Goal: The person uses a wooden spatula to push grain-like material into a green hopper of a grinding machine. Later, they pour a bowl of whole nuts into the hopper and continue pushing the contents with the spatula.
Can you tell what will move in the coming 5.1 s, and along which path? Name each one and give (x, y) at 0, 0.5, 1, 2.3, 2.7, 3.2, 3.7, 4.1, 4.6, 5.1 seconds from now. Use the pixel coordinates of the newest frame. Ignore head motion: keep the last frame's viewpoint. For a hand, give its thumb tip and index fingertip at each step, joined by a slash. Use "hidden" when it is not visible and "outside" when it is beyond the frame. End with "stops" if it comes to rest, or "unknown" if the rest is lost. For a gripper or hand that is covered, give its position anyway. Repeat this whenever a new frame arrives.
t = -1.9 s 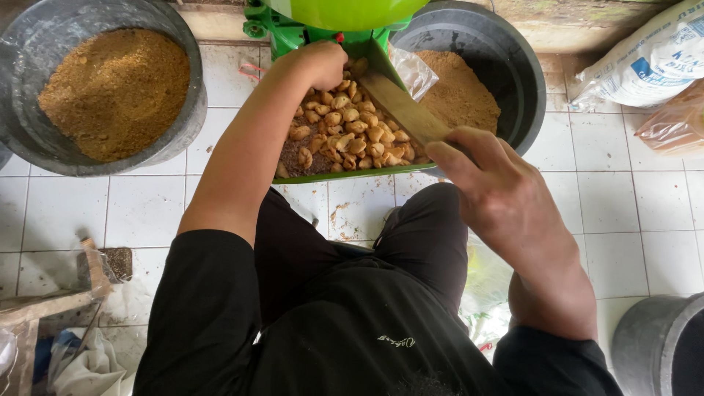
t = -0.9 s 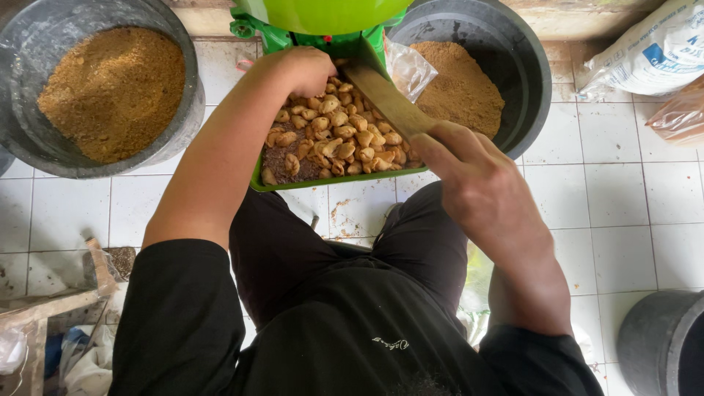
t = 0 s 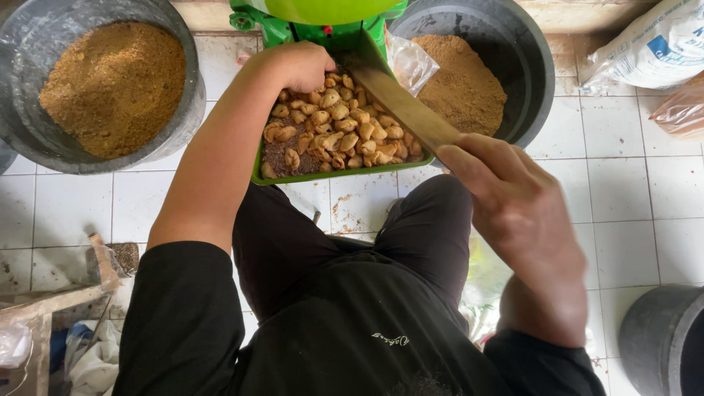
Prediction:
flat wooden spatula: (405, 107) (395, 103) (391, 101) (378, 95) (408, 116) (436, 110) (371, 101) (401, 118) (406, 124) (396, 117)
left hand: (308, 81)/(336, 71) (308, 77)/(337, 69) (308, 76)/(337, 70) (308, 81)/(334, 68) (309, 75)/(332, 68) (293, 55)/(301, 45) (303, 68)/(306, 74) (304, 70)/(328, 63) (314, 67)/(341, 59) (309, 69)/(332, 61)
right hand: (464, 162)/(446, 149) (459, 164)/(432, 146) (442, 150)/(424, 133) (414, 152)/(401, 132) (446, 170)/(454, 161) (490, 168)/(505, 166) (415, 144)/(400, 134) (447, 177)/(438, 167) (452, 185)/(441, 174) (444, 160)/(426, 154)

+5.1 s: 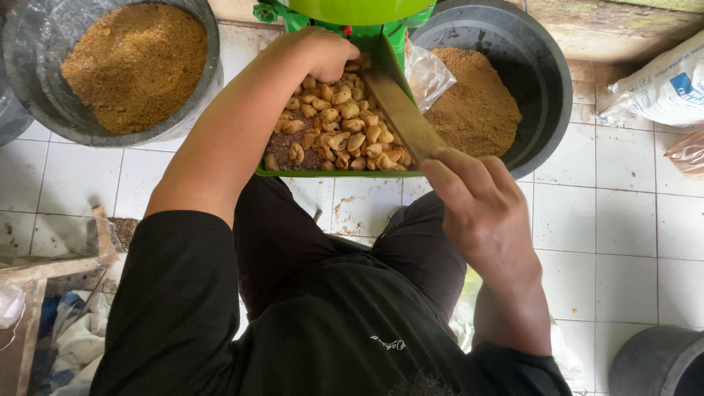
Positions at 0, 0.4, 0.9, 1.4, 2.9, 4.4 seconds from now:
flat wooden spatula: (405, 122) (399, 120) (400, 123) (385, 107) (508, 150) (421, 129)
left hand: (326, 67)/(350, 61) (321, 71)/(335, 73) (323, 73)/(324, 77) (324, 75)/(336, 75) (394, 132)/(391, 118) (322, 64)/(334, 60)
right hand: (448, 171)/(430, 162) (433, 164)/(417, 153) (435, 168)/(414, 152) (435, 169)/(413, 153) (579, 232)/(570, 225) (462, 188)/(472, 186)

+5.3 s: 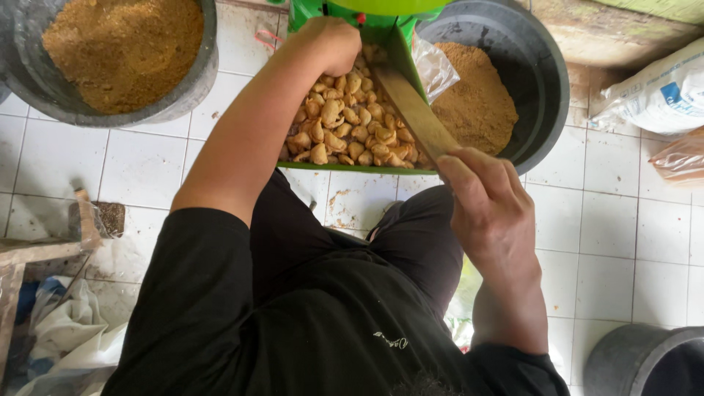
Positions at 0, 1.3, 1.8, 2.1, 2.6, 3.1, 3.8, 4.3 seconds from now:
flat wooden spatula: (418, 116) (440, 125) (428, 117) (411, 109) (389, 98) (445, 132) (421, 125) (404, 108)
left hand: (334, 62)/(339, 63) (333, 64)/(334, 64) (338, 63)/(338, 64) (337, 66)/(337, 66) (337, 67)/(337, 66) (344, 64)/(354, 63) (354, 62)/(344, 62) (350, 63)/(348, 64)
right hand: (444, 164)/(444, 155) (487, 175)/(497, 168) (469, 155)/(483, 151) (445, 153)/(452, 148) (415, 155)/(406, 140) (495, 186)/(512, 179) (447, 167)/(453, 162) (428, 152)/(428, 143)

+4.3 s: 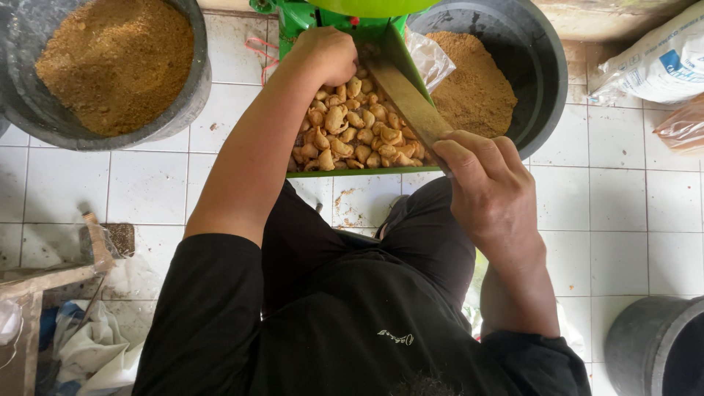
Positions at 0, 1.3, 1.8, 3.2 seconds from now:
flat wooden spatula: (411, 109) (445, 116) (428, 113) (443, 127)
right hand: (439, 150)/(439, 142) (490, 159)/(491, 148) (455, 158)/(462, 149) (460, 174)/(499, 174)

